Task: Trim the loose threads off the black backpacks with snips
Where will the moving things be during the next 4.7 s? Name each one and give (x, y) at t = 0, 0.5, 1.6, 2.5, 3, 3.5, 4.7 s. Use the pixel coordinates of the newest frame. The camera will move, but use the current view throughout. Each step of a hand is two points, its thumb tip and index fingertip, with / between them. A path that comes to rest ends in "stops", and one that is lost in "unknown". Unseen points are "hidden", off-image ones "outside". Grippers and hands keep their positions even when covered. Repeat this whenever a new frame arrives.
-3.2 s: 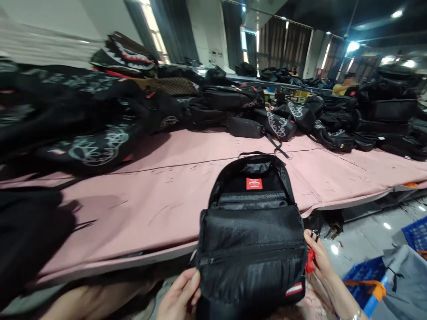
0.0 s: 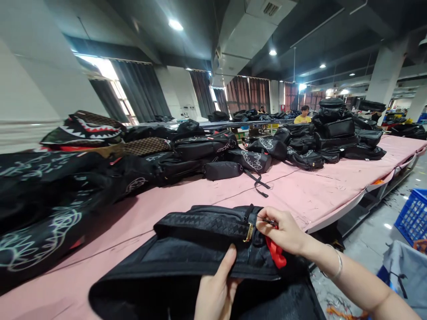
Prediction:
black backpack with white "Success" scribble print: (204, 262) (203, 262) (201, 260) (200, 260) (199, 260) (204, 264) (218, 273)
red-handled thread snips: (274, 246) (278, 238) (276, 245) (276, 246) (275, 244) (274, 245) (290, 225)
left hand: (236, 249)/(229, 235) (237, 247)/(233, 235) (237, 248)/(234, 237) (238, 248)/(233, 237) (238, 247)/(232, 237) (237, 245)/(231, 235) (207, 272)/(205, 262)
right hand: (259, 221)/(261, 227) (281, 242)/(276, 230) (283, 250)/(276, 240) (282, 251)/(276, 242) (282, 250)/(276, 242) (284, 250)/(278, 245) (278, 223)/(277, 223)

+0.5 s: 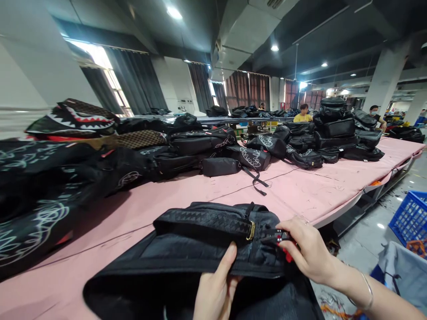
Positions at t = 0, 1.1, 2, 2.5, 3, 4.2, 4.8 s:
black backpack with white "Success" scribble print: (200, 262) (198, 260) (197, 261) (196, 260) (201, 264) (216, 274) (211, 282)
red-handled thread snips: (280, 239) (278, 246) (278, 247) (277, 245) (276, 246) (293, 226) (209, 239)
left hand: (236, 247)/(232, 235) (237, 249)/(233, 236) (237, 248)/(232, 236) (237, 248)/(231, 236) (237, 245)/(229, 234) (204, 273)/(203, 263) (215, 275)/(213, 266)
right hand: (283, 243)/(278, 231) (285, 252)/(278, 240) (284, 253)/(278, 242) (284, 252)/(278, 242) (286, 252)/(280, 246) (280, 223)/(279, 223) (214, 238)/(202, 245)

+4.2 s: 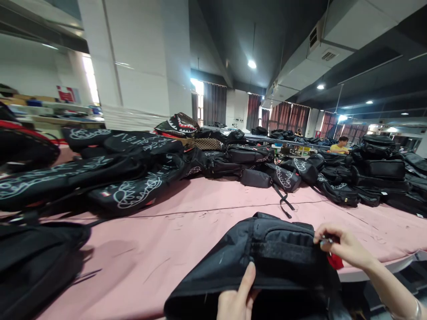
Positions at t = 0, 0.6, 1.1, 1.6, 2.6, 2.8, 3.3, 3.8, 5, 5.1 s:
black backpack with white "Success" scribble print: (260, 268) (256, 273) (254, 272) (253, 274) (253, 276) (253, 276) (253, 273) (251, 268) (224, 275) (232, 269)
red-handled thread snips: (332, 252) (262, 235) (279, 232) (270, 238) (265, 239) (268, 236) (320, 231) (318, 227) hidden hidden
left hand: (252, 263)/(250, 255) (262, 268)/(256, 261) (248, 270)/(250, 264) (251, 268)/(251, 261) unknown
right hand: (319, 246)/(318, 245) (266, 236)/(256, 238) (274, 218)/(273, 218) (274, 234)/(276, 236) (271, 236)/(274, 238) (274, 234)/(276, 236) (317, 233)/(313, 231) (322, 225)/(313, 210) unknown

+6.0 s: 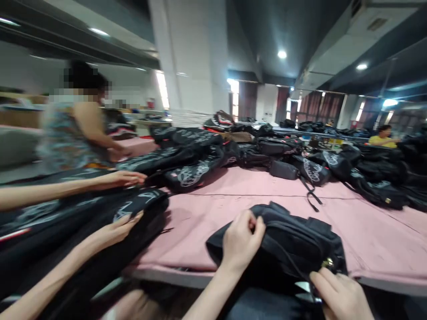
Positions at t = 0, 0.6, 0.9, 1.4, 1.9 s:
black backpack with white "Success" scribble print: (280, 262) (289, 251) (290, 255) stops
red-handled thread snips: hidden (331, 287) (324, 259) (327, 301) (330, 308)
left hand: (260, 218)/(257, 227) (280, 236)/(291, 235) (277, 244)/(289, 247) (275, 246)/(285, 253) (274, 246)/(283, 254)

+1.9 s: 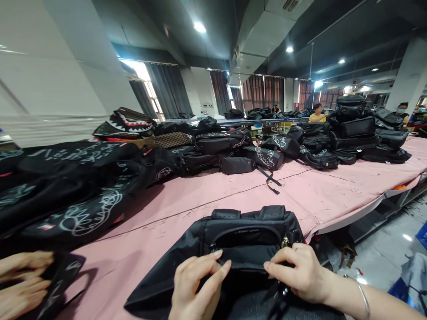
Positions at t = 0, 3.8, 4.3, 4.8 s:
black backpack with white "Success" scribble print: (237, 268) (238, 252) (236, 264) (233, 277)
red-handled thread snips: (282, 293) hidden hidden (285, 229)
left hand: (217, 265)/(227, 271) (198, 258)/(204, 249) unknown

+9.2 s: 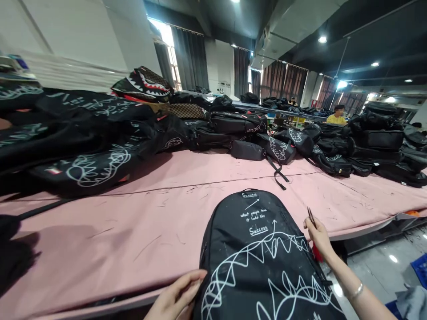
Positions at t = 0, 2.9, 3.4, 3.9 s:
black backpack with white "Success" scribble print: (260, 262) (254, 269) (298, 249) (266, 258)
red-handled thread snips: (313, 227) outside (359, 269) (295, 317)
right hand: (305, 222)/(305, 229) (332, 305)/(325, 310) (347, 262)/(343, 237) outside

